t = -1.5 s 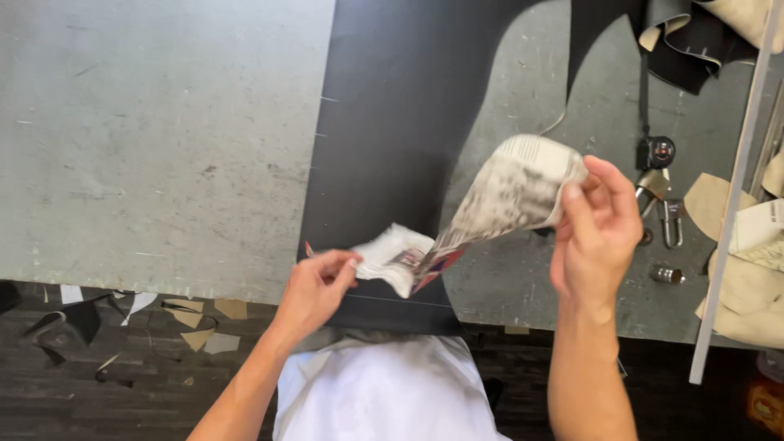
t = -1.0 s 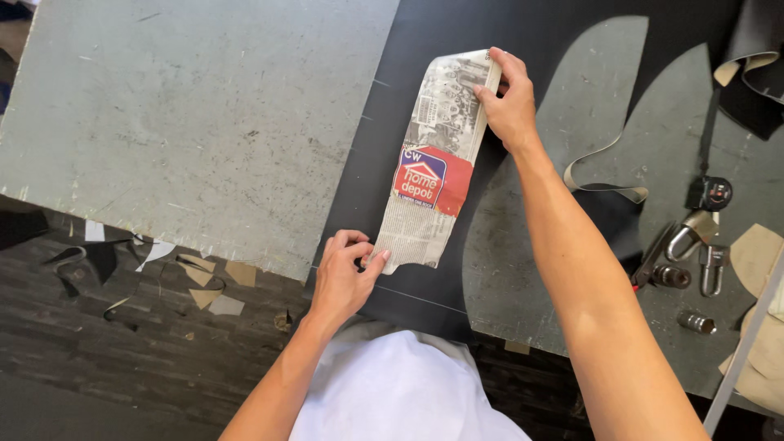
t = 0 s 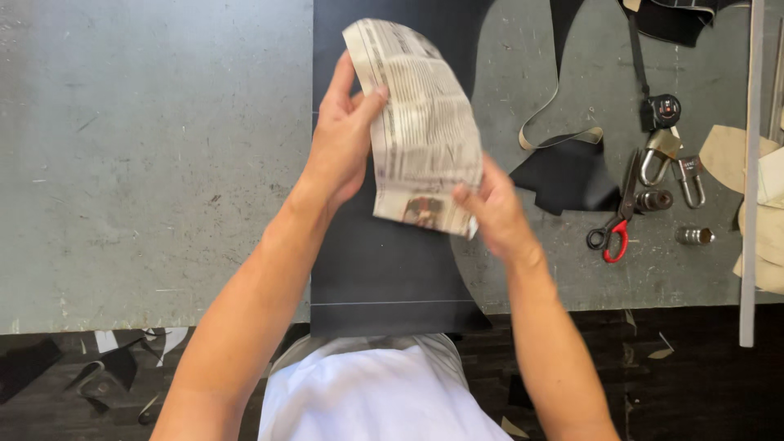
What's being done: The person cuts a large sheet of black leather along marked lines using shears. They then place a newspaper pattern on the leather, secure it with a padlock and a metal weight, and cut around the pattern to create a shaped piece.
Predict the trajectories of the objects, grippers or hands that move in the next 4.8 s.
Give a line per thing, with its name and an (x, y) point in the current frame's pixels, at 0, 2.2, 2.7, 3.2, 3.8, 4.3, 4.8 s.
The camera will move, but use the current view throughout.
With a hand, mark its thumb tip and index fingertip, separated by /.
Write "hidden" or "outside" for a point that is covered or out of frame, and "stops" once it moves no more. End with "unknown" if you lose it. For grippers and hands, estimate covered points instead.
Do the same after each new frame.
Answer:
newspaper pattern: (420, 129) (371, 162) stops
right hand: (451, 187)/(452, 139) (404, 291)/(397, 245) (403, 296)/(399, 242) (404, 301)/(399, 242) stops

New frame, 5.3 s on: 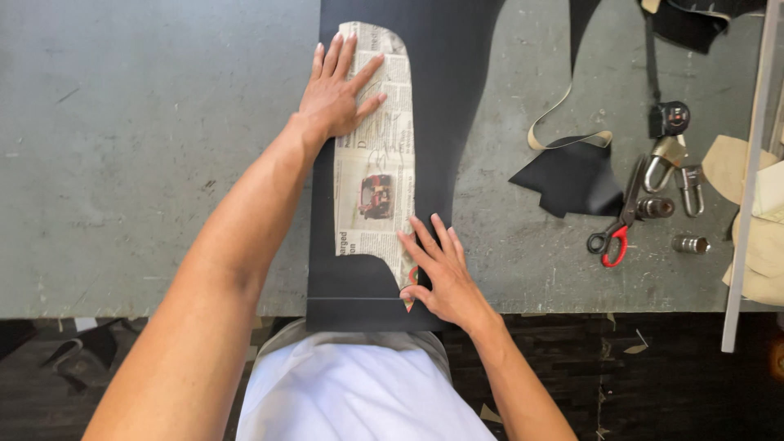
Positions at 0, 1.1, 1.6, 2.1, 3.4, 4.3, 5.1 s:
newspaper pattern: (375, 149) (366, 148) (365, 150) (363, 148) (355, 147) (351, 147) (368, 142)
large brass padlock: (663, 163) (663, 163) (663, 163) (663, 163) (663, 163) (662, 160) (422, 88)
right hand: (402, 298)/(399, 233) (392, 299)/(382, 231) (396, 314)/(382, 231) (394, 313)/(380, 230) (543, 207)/(574, 180) (643, 155)/(678, 163) (407, 89)/(440, 87)

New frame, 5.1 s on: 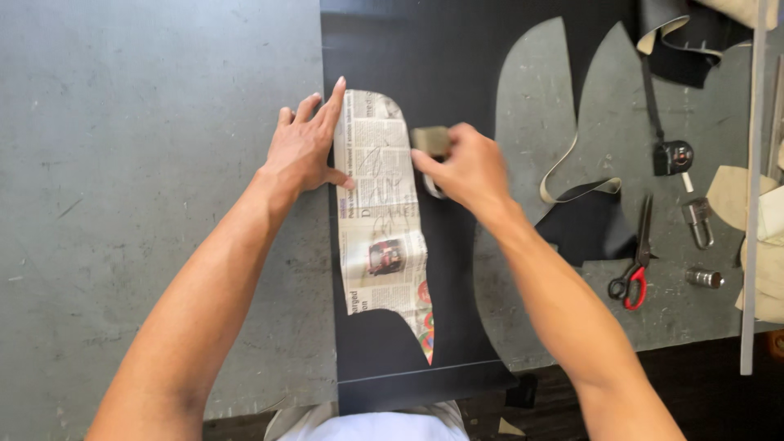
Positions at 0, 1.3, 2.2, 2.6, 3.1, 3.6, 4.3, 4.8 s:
large brass padlock: (431, 154) (373, 140) (371, 139) (383, 163) (365, 133) (370, 149) stops
left hand: (347, 199)/(338, 81) (346, 194)/(305, 132) (370, 207)/(364, 180) (375, 210)/(366, 178) (372, 209)/(361, 178) (327, 201)/(332, 172) (399, 337)/(408, 313) (412, 357)/(420, 337)
right hand: (417, 159)/(448, 149) (403, 302)/(430, 252) (374, 144)/(366, 105) (391, 161)/(380, 131) (372, 134)/(370, 95) (469, 285)/(471, 265) (462, 326)/(463, 309) (485, 345)/(485, 328)

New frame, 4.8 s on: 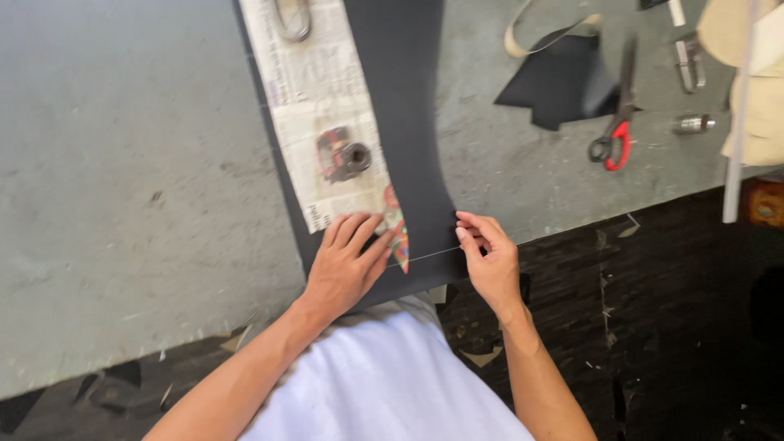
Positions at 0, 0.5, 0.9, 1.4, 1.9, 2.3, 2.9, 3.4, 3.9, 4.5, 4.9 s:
newspaper pattern: (316, 98) (315, 101) (316, 98) (320, 102) (318, 109) (320, 113) (317, 118) (315, 116) (317, 118) (317, 114) (317, 112)
red and black handled shears: (622, 116) (622, 116) (619, 116) (619, 184) (448, 359) (426, 358) (406, 345) (405, 345) (405, 343) (412, 331) (416, 319)
left hand: (386, 253)/(390, 231) (394, 248)/(387, 238) (401, 248)/(390, 232) (401, 262)/(395, 234) (401, 268)/(398, 249) stops
right hand: (463, 231)/(461, 214) (596, 161)/(602, 147) (595, 156)/(615, 131) (594, 227)/(626, 189) (448, 412)/(437, 392) (413, 418)/(408, 381) (370, 395)/(384, 367) (370, 394)/(386, 368) (370, 391)/(387, 371) (380, 379)/(395, 359) (390, 367)/(402, 346)

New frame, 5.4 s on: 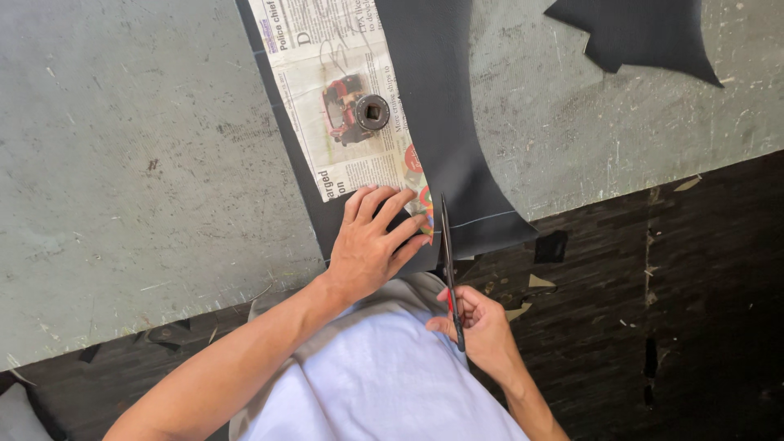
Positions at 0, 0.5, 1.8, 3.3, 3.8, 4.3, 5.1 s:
red and black handled shears: (450, 277) (455, 264) (459, 220) (436, 175) (426, 144) (423, 112) (416, 73)
right hand: (429, 325)/(439, 304) (438, 314)/(445, 293) (443, 277)/(453, 257) (419, 223)/(426, 212) (408, 192)/(417, 185) (406, 165)/(416, 158) (399, 125)/(409, 117)

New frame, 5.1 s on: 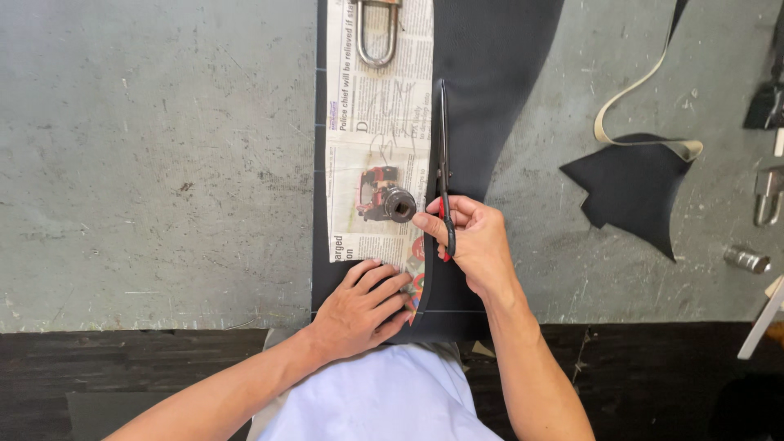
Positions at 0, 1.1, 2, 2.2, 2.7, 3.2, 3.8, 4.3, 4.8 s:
newspaper pattern: (379, 135) (375, 140) (377, 148) (377, 155) (384, 165) (390, 172) (394, 178) (397, 180) (400, 194)
red and black handled shears: (443, 178) (449, 102) (467, 73) (473, 66) (486, 45) (496, 18) outside outside outside
left hand: (407, 315)/(404, 297) (398, 313)/(402, 300) (396, 320)/(404, 303) (398, 321)/(406, 304) (403, 324)/(405, 309) (401, 321)/(408, 312) (401, 321)/(411, 312) (399, 326)/(414, 311) (402, 332)/(414, 316)
right hand: (416, 216)/(426, 209) (423, 146)/(430, 145) (454, 121)/(455, 117) (465, 119)/(468, 111) (492, 105)/(491, 91) (513, 76)/(509, 63) (526, 30)/(523, 13) (523, 1)/outside outside

